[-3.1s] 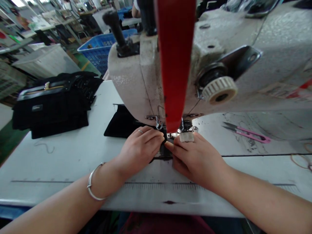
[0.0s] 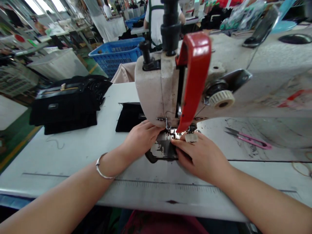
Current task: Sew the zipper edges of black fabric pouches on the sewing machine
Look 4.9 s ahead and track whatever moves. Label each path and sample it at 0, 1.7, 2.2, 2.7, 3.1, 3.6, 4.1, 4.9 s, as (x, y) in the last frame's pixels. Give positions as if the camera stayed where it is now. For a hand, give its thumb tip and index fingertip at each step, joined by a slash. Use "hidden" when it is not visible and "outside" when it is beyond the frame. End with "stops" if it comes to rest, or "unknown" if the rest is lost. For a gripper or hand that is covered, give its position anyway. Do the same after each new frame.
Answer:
black zippered fabric pouch: (139, 118) (154, 175) (151, 175) (147, 171) (150, 172) (152, 173) (151, 162) (151, 163)
left hand: (159, 131)/(164, 129) (169, 161)/(172, 140) (166, 160)/(172, 140) (155, 148)/(169, 142) (159, 149)/(172, 145) (166, 157)/(174, 144) (166, 209)/(175, 189) (160, 202)/(174, 200)

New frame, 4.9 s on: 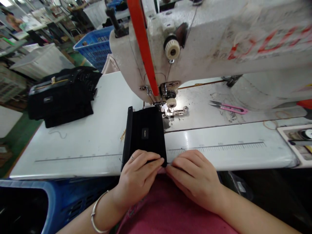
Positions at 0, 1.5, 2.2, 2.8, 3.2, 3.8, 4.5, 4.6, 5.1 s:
black zippered fabric pouch: (145, 138) (144, 114) (137, 101) (134, 98) (133, 98) (136, 130) (140, 135) (139, 135) (139, 129)
left hand: (156, 166)/(166, 162) (156, 140)/(162, 138) (155, 116)/(160, 117) (155, 112)/(160, 113) (155, 114)/(159, 113) (152, 122)/(158, 119) (152, 127)/(162, 119) (151, 128)/(162, 120) (155, 131)/(165, 123)
right hand: (173, 173)/(168, 171) (168, 144)/(161, 141) (167, 128)/(162, 122) (166, 127)/(162, 124) (166, 128)/(161, 123) (169, 128)/(162, 125) (169, 133)/(164, 126) (170, 135)/(164, 129) (173, 133)/(165, 132)

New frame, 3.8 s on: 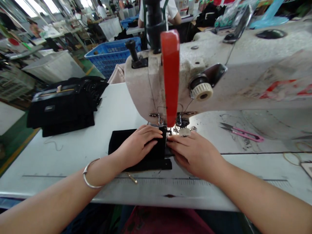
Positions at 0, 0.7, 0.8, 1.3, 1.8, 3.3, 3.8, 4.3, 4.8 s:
black zippered fabric pouch: (139, 150) (143, 156) (142, 155) (142, 149) (141, 148) (139, 125) (137, 125) (137, 122) (137, 122)
left hand: (156, 141)/(163, 138) (156, 147)/(168, 138) (156, 148)/(168, 140) (160, 153)/(171, 144) (165, 170)/(170, 155) (161, 141)/(166, 139) (165, 140)/(168, 140) (164, 134)/(167, 135) (164, 132)/(167, 133)
right hand: (175, 150)/(167, 144) (175, 155)/(169, 146) (175, 157)/(169, 149) (179, 156)/(171, 153) (181, 153)/(170, 149) (178, 142)/(180, 142) (173, 142)/(170, 142) (175, 138)/(170, 135) (175, 138)/(170, 136)

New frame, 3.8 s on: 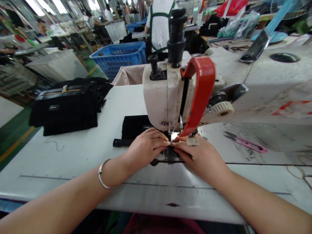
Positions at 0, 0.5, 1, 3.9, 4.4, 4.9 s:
black zippered fabric pouch: (141, 129) (141, 125) (141, 126) (55, 98) stops
black zippered fabric pouch: hidden hidden hidden (116, 150) (144, 224) outside
left hand: (168, 145)/(172, 146) (168, 140)/(170, 140) (167, 138)/(170, 139) (116, 175)/(117, 170) unknown
right hand: (177, 148)/(173, 148) (179, 144)/(174, 141) (178, 144)/(173, 141) (157, 151)/(145, 151) outside/(132, 227) outside

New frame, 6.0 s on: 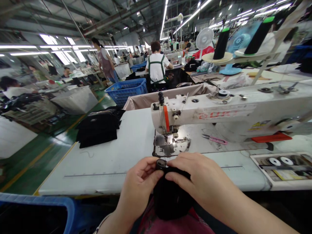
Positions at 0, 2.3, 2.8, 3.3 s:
black zippered fabric pouch: (173, 192) (148, 171) (142, 165) (150, 150)
left hand: (163, 171)/(162, 164) (163, 154)/(166, 154) (158, 141)/(159, 143) unknown

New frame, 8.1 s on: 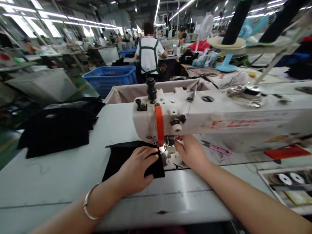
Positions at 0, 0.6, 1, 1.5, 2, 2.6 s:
black zippered fabric pouch: (134, 161) (135, 162) (135, 162) (134, 158) (134, 150) (135, 151)
metal swing-away edge guide: (167, 151) (181, 156) (174, 151) stops
left hand: (148, 171)/(160, 157) (148, 173)/(160, 159) (148, 168)/(160, 157) (152, 168)/(163, 156) (156, 168)/(162, 164) (155, 164)/(160, 162)
right hand: (175, 139)/(174, 140) (181, 157)/(175, 150) (171, 159)/(167, 157) (170, 175)/(163, 176) (169, 176)/(160, 172) (169, 173)/(162, 172)

